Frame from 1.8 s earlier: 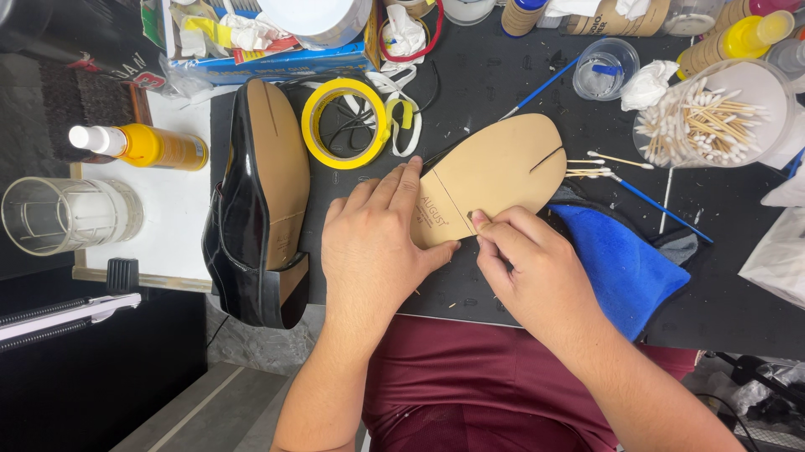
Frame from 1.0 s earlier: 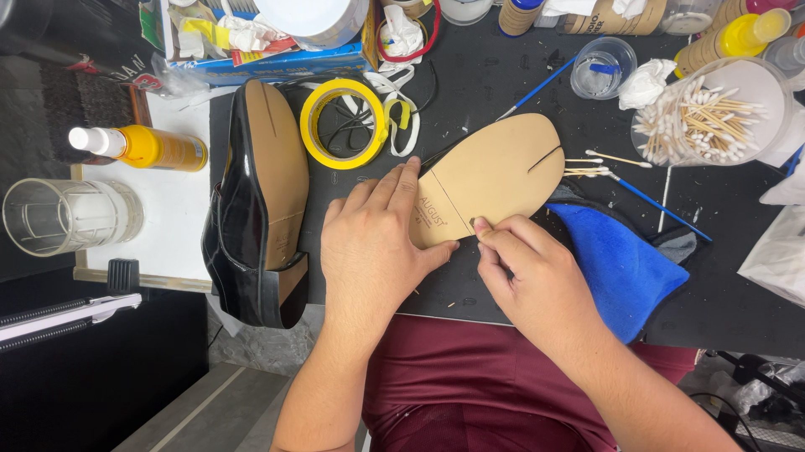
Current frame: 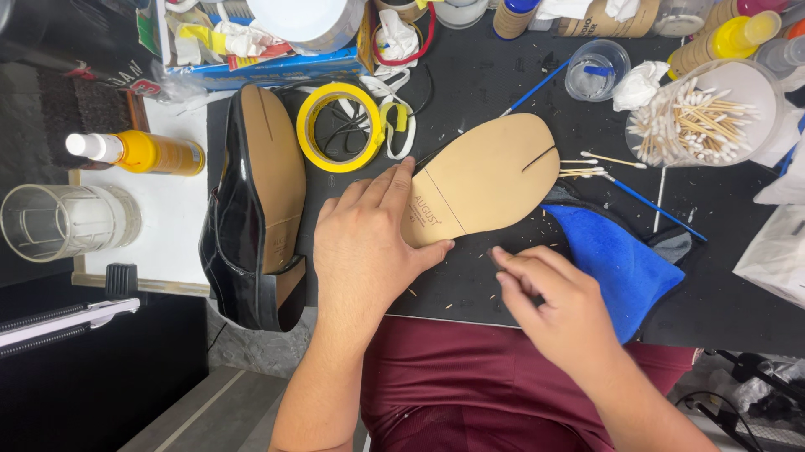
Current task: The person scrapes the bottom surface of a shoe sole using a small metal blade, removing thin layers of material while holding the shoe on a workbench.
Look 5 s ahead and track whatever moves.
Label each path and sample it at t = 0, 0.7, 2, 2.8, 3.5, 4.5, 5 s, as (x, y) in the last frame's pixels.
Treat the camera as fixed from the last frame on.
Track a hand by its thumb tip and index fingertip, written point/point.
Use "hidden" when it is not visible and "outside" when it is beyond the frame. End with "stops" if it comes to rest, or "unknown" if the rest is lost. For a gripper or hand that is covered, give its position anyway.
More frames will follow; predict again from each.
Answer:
black split-toe shoe with tan sole: (465, 191) (468, 204) (461, 248) (454, 192) (446, 192) stops
small metal blade: (496, 256) hidden (517, 214) (463, 205) (448, 197) stops
left hand: (443, 251)/(403, 157) (436, 261)/(413, 168) (406, 267)/(448, 186) (439, 264)/(400, 183) stops
right hand: (503, 281)/(497, 252) (531, 306)/(523, 290) (531, 216)/(530, 211) (455, 204)/(450, 182) (444, 199)/(439, 177) stops

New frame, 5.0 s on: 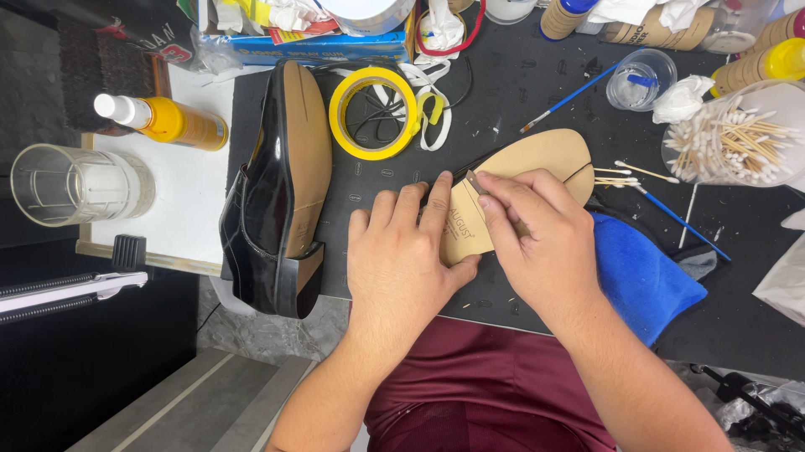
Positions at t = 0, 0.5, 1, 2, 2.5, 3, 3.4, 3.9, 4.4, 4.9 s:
small metal blade: (488, 196) (500, 205) (518, 241) (516, 242) (516, 241) (515, 240) (512, 236) stops
right hand: (486, 201)/(482, 177) (506, 215)/(503, 189) (522, 252)/(523, 230) (521, 252)/(521, 231) (522, 253)/(520, 229) (518, 255)/(516, 234) (516, 252)/(513, 231) (513, 250)/(511, 231) (509, 244)/(509, 227) (515, 252)/(514, 240)

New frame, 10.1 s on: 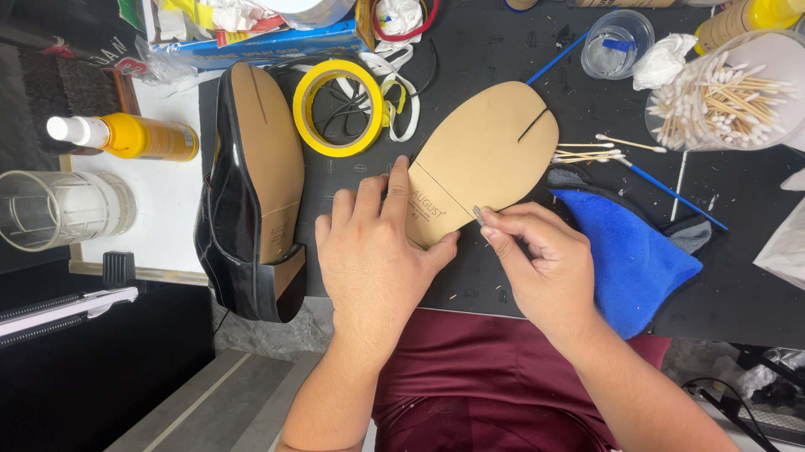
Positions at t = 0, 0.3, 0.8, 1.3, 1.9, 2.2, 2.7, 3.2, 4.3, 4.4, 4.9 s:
small metal blade: (482, 218) (484, 222) (482, 222) (503, 218) (436, 172) (441, 170) (490, 225) (487, 228) (485, 224) stops
right hand: (489, 231)/(484, 220) (496, 238)/(487, 218) (489, 234)/(484, 217) (503, 227)/(508, 205) (447, 178)/(441, 160) (453, 182)/(446, 160) (497, 235)/(493, 213) (491, 240)/(494, 218) (488, 250)/(486, 227) stops

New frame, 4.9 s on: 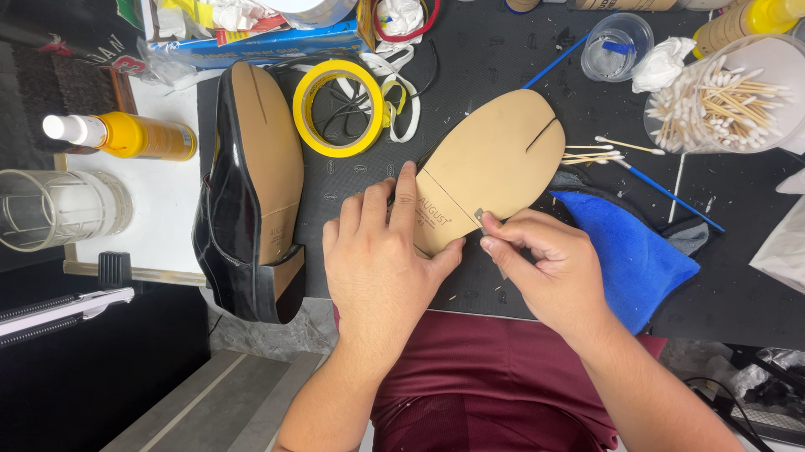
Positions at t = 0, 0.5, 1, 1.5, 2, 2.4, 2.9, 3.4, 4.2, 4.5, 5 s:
left hand: (455, 248)/(403, 166) (454, 248)/(404, 167) (454, 247)/(405, 166) (454, 246)/(405, 165) (452, 249)/(403, 166) (451, 248)/(403, 163) (449, 251)/(407, 158) (446, 234)/(400, 149) stops
right hand: (489, 245)/(483, 232) (496, 249)/(487, 230) (493, 244)/(488, 237) (497, 246)/(491, 234) (497, 247)/(493, 236) (491, 245)/(487, 239) (502, 244)/(490, 222) (490, 234)/(484, 218) (493, 231)/(485, 216) (493, 232)/(486, 222) (498, 236)/(489, 224)

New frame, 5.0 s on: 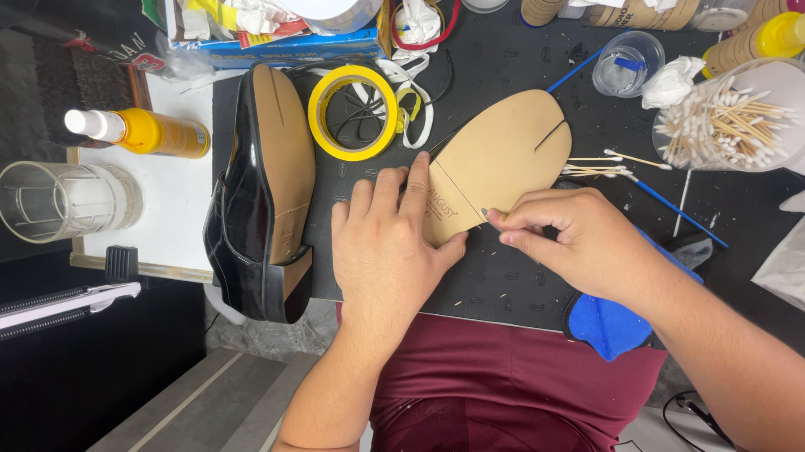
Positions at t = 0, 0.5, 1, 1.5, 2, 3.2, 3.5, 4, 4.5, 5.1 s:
small metal blade: (492, 221) (492, 220) (490, 216) (491, 218) (490, 216) (492, 224) (493, 222) (550, 234) (538, 231) (491, 218)
right hand: (506, 242)/(498, 230) (499, 241)/(491, 219) (496, 237)/(491, 218) (497, 238)/(494, 222) (493, 235)/(488, 217) (493, 233)/(485, 218) (498, 238)/(492, 224) (556, 241)/(546, 221) (551, 245)/(556, 230) (497, 237)/(497, 212)

